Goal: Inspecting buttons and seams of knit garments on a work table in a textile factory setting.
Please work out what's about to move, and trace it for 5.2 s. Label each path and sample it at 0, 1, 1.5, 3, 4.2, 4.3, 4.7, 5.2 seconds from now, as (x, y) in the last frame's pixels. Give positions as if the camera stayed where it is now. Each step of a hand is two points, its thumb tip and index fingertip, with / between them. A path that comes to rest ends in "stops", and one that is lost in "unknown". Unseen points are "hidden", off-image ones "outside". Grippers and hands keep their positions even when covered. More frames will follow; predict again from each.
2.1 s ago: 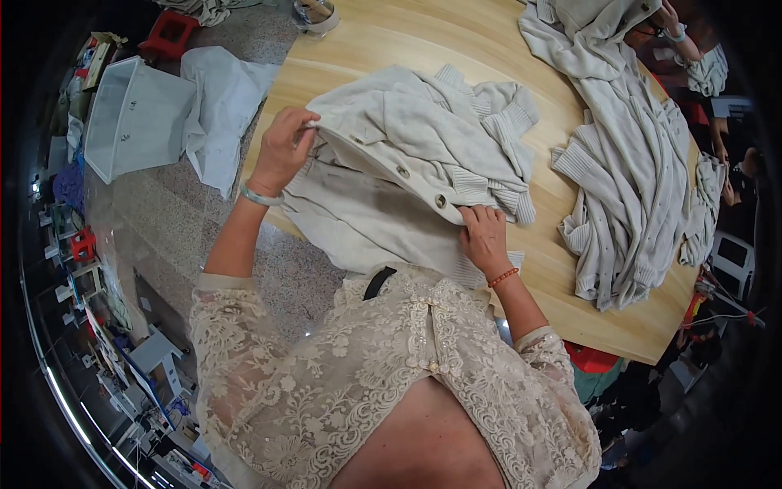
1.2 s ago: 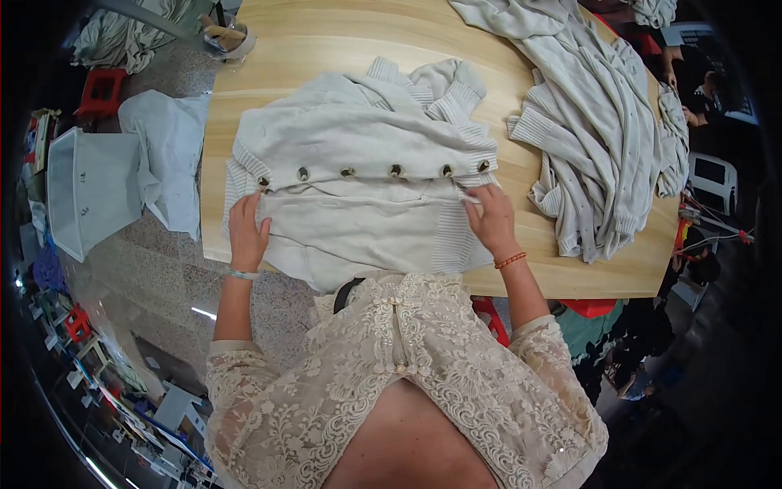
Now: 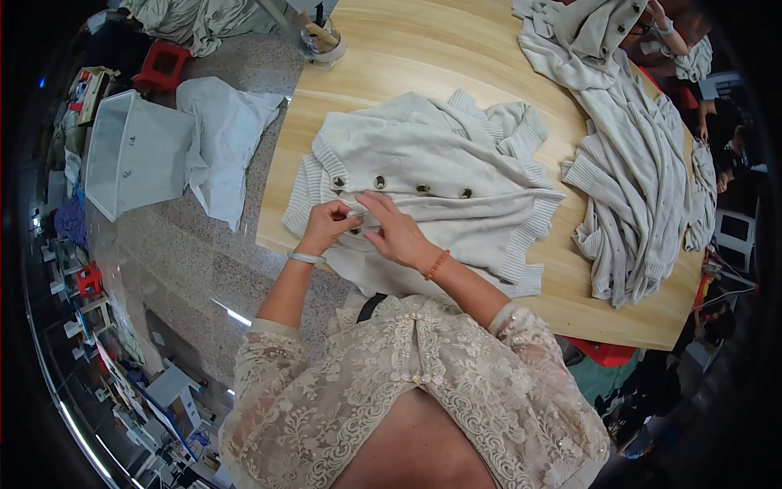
light grey knit cardigan with dark buttons: (422, 189) (421, 188) (421, 188) (423, 191) (437, 191) (429, 188) (434, 179) (435, 175)
left hand: (356, 220)/(351, 216) (352, 186)/(348, 190) (348, 196)/(349, 197) (338, 196)/(343, 193) (397, 198)/(396, 198) (395, 196)/(394, 197) (391, 206)/(397, 192) (390, 196)/(393, 192)
right hand: (372, 230)/(366, 206) (357, 208)/(356, 193) (353, 212)/(357, 190) (364, 213)/(361, 206) (396, 219)/(396, 204) (394, 216)/(397, 197) (399, 208)/(401, 192) (405, 206)/(400, 198)

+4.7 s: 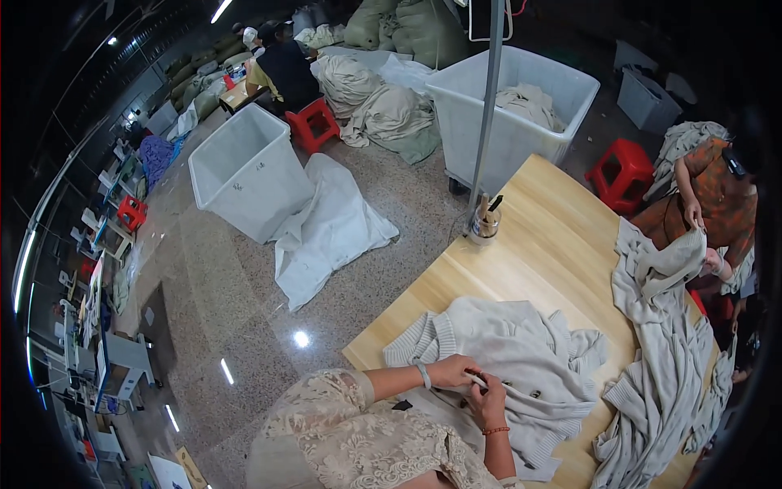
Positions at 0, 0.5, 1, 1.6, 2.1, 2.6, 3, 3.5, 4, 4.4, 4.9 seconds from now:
light grey knit cardigan with dark buttons: (513, 373) (513, 370) (504, 373) (507, 379) (507, 373) (499, 372) (498, 375) stops
left hand: (470, 381)/(479, 372) (472, 373)/(474, 370) (466, 380)/(463, 372) (492, 389)/(494, 387) (489, 402)/(495, 397) (482, 398)/(487, 398) (460, 387)/(462, 382) (484, 400)/(490, 396) (486, 403)/(483, 402) (475, 412)/(480, 410) (473, 403)/(478, 404)
right hand: (476, 385)/(483, 374) (480, 385)/(479, 377) (478, 395)/(483, 392) (488, 407)/(492, 401) (488, 408)/(500, 395) (495, 412)/(492, 401) (477, 412)/(478, 409) (474, 421)/(477, 418) (479, 415)/(493, 405) (479, 423)/(484, 413) (483, 420)/(480, 410)

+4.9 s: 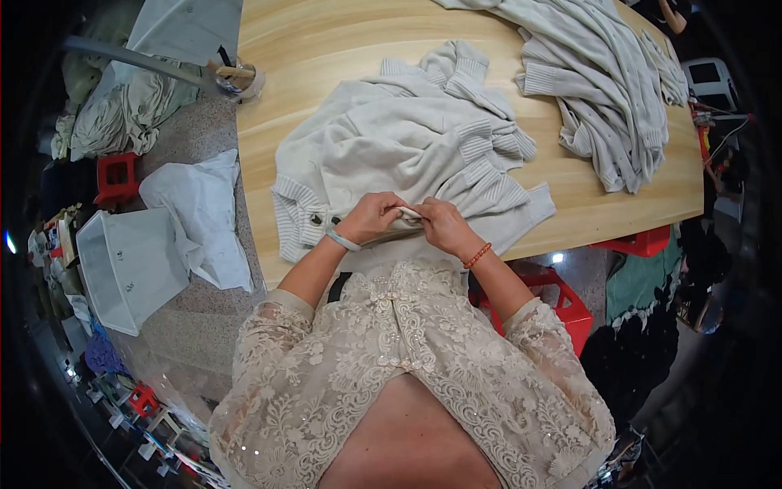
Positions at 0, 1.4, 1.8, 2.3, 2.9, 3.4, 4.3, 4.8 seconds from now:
light grey knit cardigan with dark buttons: (397, 169) (415, 155) (421, 157) (425, 161) (421, 170) (427, 162) (421, 158) (405, 157)
left hand: (398, 212)/(406, 208) (436, 201)/(433, 203) (429, 205)/(428, 204) (418, 211)/(425, 208) (418, 223)/(413, 217) (454, 202)/(465, 189) (451, 185)/(456, 175) (467, 199)/(464, 200)
right hand: (426, 217)/(412, 211) (440, 220)/(444, 206) (431, 222)/(438, 208) (439, 219)/(430, 211) (429, 237)/(436, 231) (461, 228)/(460, 224) (458, 220)/(461, 216) (464, 221)/(468, 207)

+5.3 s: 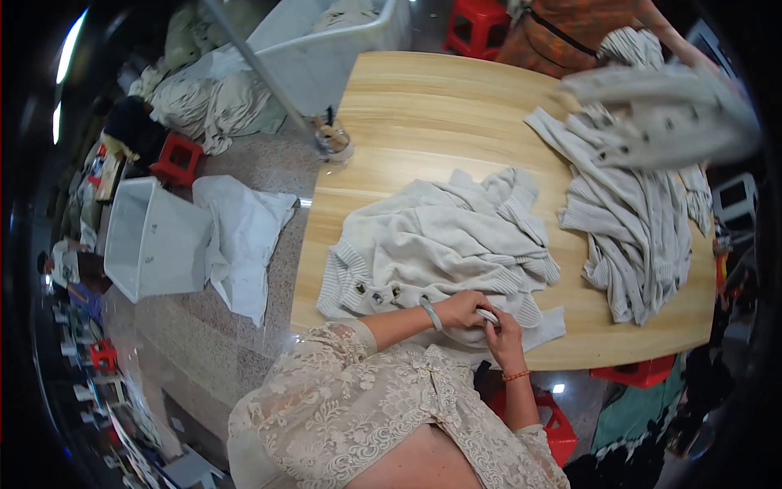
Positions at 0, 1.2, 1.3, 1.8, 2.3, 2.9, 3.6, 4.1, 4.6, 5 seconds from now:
light grey knit cardigan with dark buttons: (446, 259) (431, 259) (443, 268) (481, 278) (583, 327) (512, 225) hidden hidden hidden hidden
left hand: (481, 322)/(492, 312) (437, 314)/(443, 287) (409, 294)/(418, 278) (516, 351)/(535, 289) (571, 356)/(582, 332) (491, 115)/(497, 122) (369, 305)/(368, 286) (341, 287)/(348, 276) (347, 277)/(342, 253) (348, 284)/(339, 265)
right hand: (489, 322)/(493, 310) (491, 304)/(495, 308) (501, 303)/(505, 292) (554, 339)/(551, 320) (621, 293)/(615, 266) (554, 290)/(556, 278) (506, 311)/(508, 291) (514, 291)/(506, 283) (522, 254)/(520, 235) (511, 300)/(515, 294)

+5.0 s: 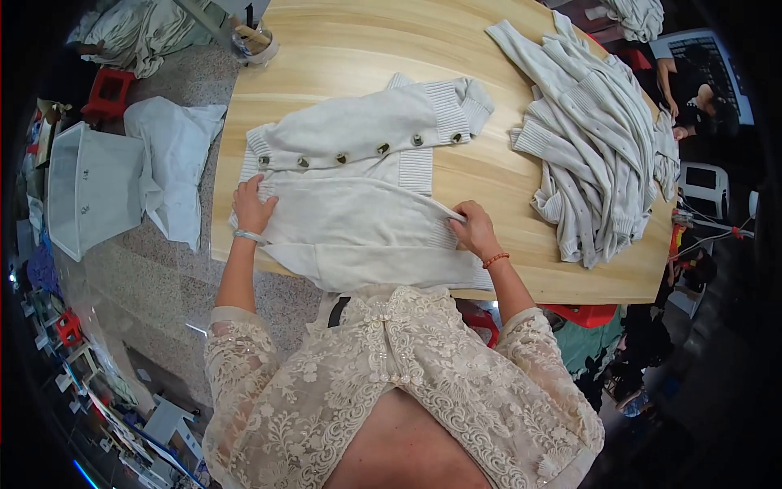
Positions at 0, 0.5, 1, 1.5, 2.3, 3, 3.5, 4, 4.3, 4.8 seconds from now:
light grey knit cardigan with dark buttons: (360, 196) (386, 192) (384, 182) (375, 183) stops
left hand: (271, 199)/(261, 178) (323, 240)/(321, 234) (307, 235)/(307, 232) (279, 196)/(284, 199) (302, 203)/(301, 206) (300, 215)/(302, 208) (299, 214)/(301, 210) (290, 217)/(294, 213) (317, 223)/(313, 201) (314, 204)/(315, 192)
right hand: (451, 220)/(456, 213) (552, 156)/(555, 148) (318, 236)/(318, 225) (315, 235)/(314, 225) (315, 214)/(306, 196) (321, 217)/(311, 206) (326, 208)/(314, 201) (326, 214)/(325, 211) (335, 215)/(333, 210) (335, 215)/(335, 210)

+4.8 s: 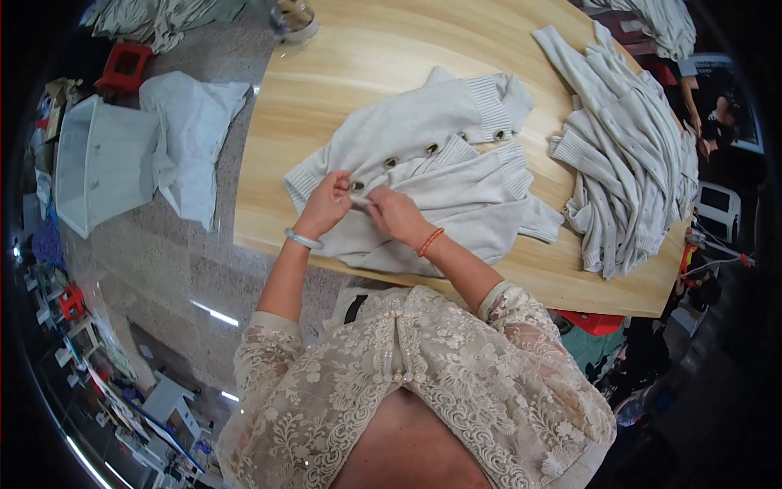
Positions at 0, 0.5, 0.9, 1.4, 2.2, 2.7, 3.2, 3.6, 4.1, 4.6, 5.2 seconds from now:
light grey knit cardigan with dark buttons: (415, 177) (428, 179) (428, 169) (419, 176) (419, 189) (420, 181) (419, 182) (432, 190) (454, 203) (444, 193) (427, 196)
left hand: (349, 194)/(350, 181) (348, 190)/(347, 188) (349, 205)/(352, 196) (336, 205)/(342, 199) (344, 213)/(338, 208) (381, 182)/(383, 172) (384, 189)/(387, 183) (390, 207)/(400, 199) (398, 223)/(399, 219) (422, 192)/(428, 179) (395, 194)/(396, 193)
right hand: (371, 207)/(371, 203) (361, 206)/(360, 197) (358, 207)/(361, 198) (360, 213)/(355, 210) (385, 217)/(384, 213) (395, 208)/(397, 201) (398, 204)/(399, 185) (417, 213)/(413, 205) (427, 233)/(422, 228) (449, 216)/(449, 212) (414, 208)/(416, 199)

